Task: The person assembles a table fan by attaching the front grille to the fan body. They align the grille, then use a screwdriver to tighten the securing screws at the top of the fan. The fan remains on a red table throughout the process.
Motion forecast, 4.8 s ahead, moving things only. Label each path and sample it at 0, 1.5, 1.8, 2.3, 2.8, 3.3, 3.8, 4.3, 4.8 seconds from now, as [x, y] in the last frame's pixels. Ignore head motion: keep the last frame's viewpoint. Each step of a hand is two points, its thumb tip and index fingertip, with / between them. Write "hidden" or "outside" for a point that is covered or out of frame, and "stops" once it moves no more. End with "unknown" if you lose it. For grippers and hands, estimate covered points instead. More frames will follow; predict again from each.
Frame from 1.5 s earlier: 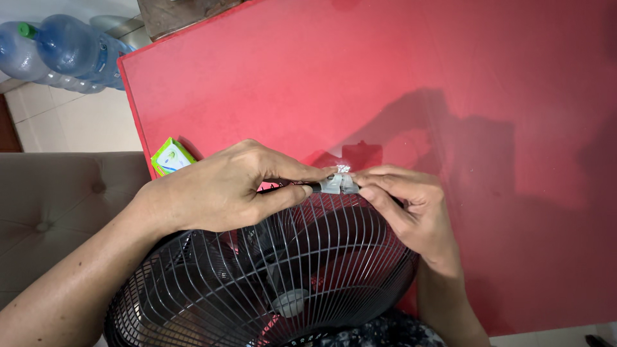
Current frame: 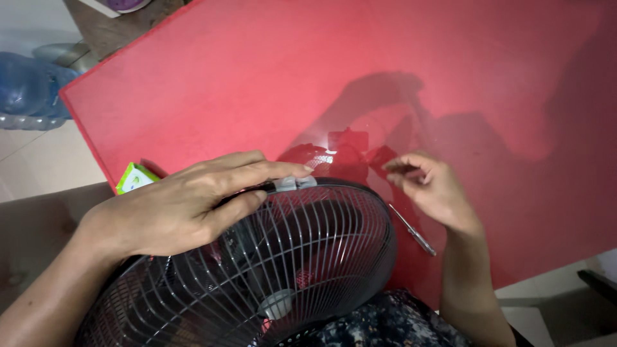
black table fan with wire grille: [255, 275] [260, 271] [258, 265] [260, 262] [262, 260] [263, 260] [260, 261] [259, 262] [257, 265]
slim screwdriver with clear handle: [414, 231] [353, 159] [351, 165] [361, 169] [358, 166] [349, 161] [356, 170] [357, 172] [352, 170]
right hand: [392, 178]/[386, 169] [321, 195]/[317, 180] [329, 196]/[314, 178] [369, 192]/[349, 174] [361, 189]/[343, 173] [355, 178]/[342, 162] [358, 187]/[351, 177] [359, 193]/[351, 183] [362, 185]/[353, 168]

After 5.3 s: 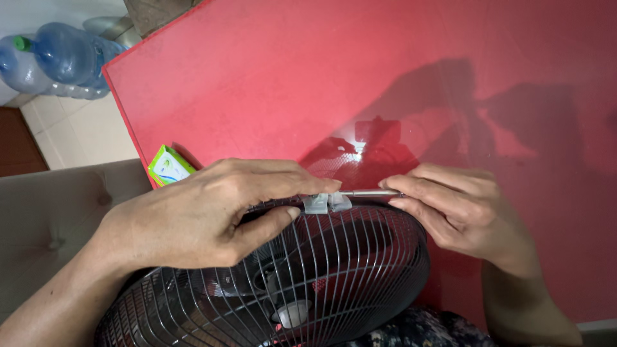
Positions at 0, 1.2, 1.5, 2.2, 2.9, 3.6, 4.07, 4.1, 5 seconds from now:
black table fan with wire grille: [278, 284] [284, 276] [307, 268] [334, 249] [332, 250] [328, 253] [327, 255] [328, 255] [323, 259]
left hand: [292, 221]/[334, 188] [318, 212]/[340, 185] [318, 219]/[343, 188] [324, 221]/[351, 190] [324, 223]/[353, 191] [326, 220]/[353, 189] [323, 222]/[352, 190] stops
right hand: [393, 202]/[389, 183] [407, 206]/[394, 187] [412, 215]/[399, 191] [408, 212]/[401, 187] [407, 203]/[400, 186] [407, 206]/[400, 185] [399, 202]/[397, 191] [397, 203]/[396, 192] [406, 207]/[407, 186]

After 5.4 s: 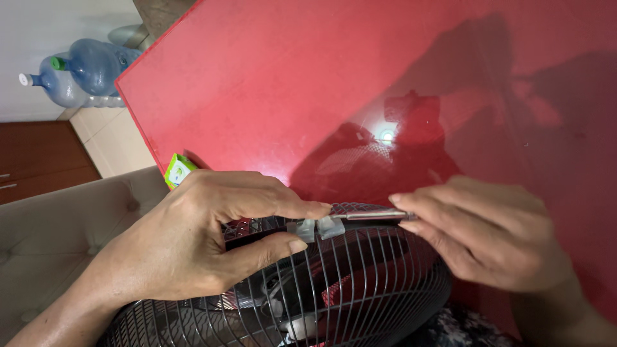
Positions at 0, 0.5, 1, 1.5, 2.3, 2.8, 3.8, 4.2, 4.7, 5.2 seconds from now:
black table fan with wire grille: [292, 299] [288, 303] [307, 288] [340, 260] [338, 259] [339, 256] [313, 277] [277, 310] [263, 320] [261, 321]
slim screwdriver with clear handle: [399, 215] [399, 212] [407, 183] [401, 215] [400, 215] [400, 215] [412, 216] [394, 205] [398, 208] [398, 209]
left hand: [298, 252]/[326, 214] [295, 254]/[326, 219] [296, 254]/[326, 218] [296, 258]/[327, 215] [297, 254]/[328, 218] [301, 252]/[329, 215] [298, 250]/[331, 213] [292, 258]/[325, 223] [287, 252]/[316, 219] [286, 258]/[318, 226]
right hand: [401, 218]/[400, 200] [414, 228]/[392, 212] [415, 203]/[400, 182] [427, 227]/[400, 204] [415, 225]/[394, 206] [413, 224]/[389, 204] [411, 244]/[407, 218] [399, 224]/[390, 199] [398, 223]/[395, 207] [394, 229]/[401, 212]

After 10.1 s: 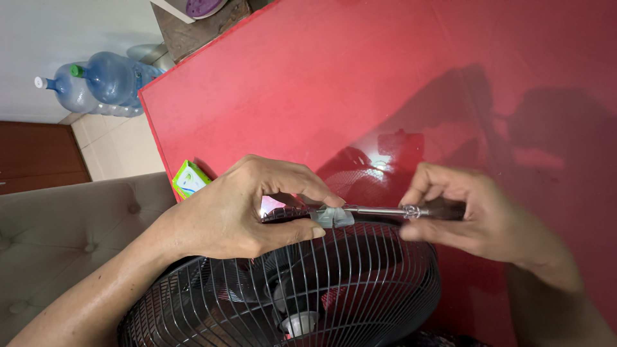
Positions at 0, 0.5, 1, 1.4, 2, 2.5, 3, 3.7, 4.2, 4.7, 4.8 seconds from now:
black table fan with wire grille: [285, 292] [285, 293] [286, 294] [283, 293] [280, 296] [281, 297] [281, 296] [279, 297] [276, 298] stops
right hand: [407, 221]/[410, 214] [403, 220]/[411, 225] [406, 204]/[414, 222] [407, 214]/[408, 190] [416, 216]/[409, 222] [410, 204]/[418, 231] [397, 220]/[405, 196] [404, 217]/[423, 240] [406, 200]/[426, 233] [406, 226]/[412, 205] [409, 225]/[407, 203]

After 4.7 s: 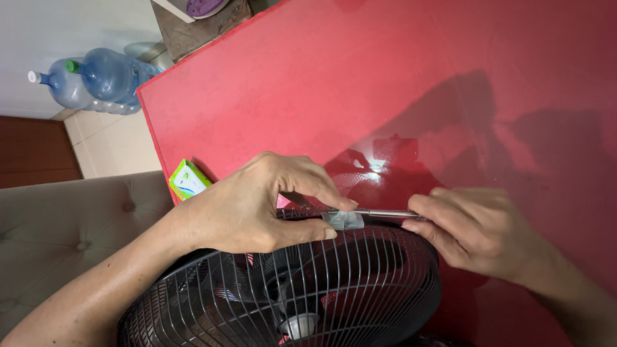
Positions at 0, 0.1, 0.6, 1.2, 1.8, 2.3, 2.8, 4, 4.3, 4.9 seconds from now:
black table fan with wire grille: [283, 293] [283, 293] [282, 292] [298, 290] [292, 301] [288, 318] [298, 330] [304, 316] [306, 317] [308, 303]
slim screwdriver with clear handle: [410, 214] [413, 213] [423, 202] [431, 154] [463, 203] stops
left hand: [328, 240]/[349, 214] [329, 241]/[349, 215] [327, 232]/[349, 201] [328, 204]/[322, 188] [188, 312]/[140, 226] outside/[126, 318] outside/[161, 319] outside outside outside
right hand: [408, 226]/[415, 205] [411, 226]/[410, 204] [435, 212]/[416, 205] [433, 168]/[435, 150] [430, 200]/[421, 195] [429, 198]/[428, 192] [427, 220]/[424, 193] [408, 236]/[432, 186] [411, 226]/[429, 178] [419, 193]/[428, 161]

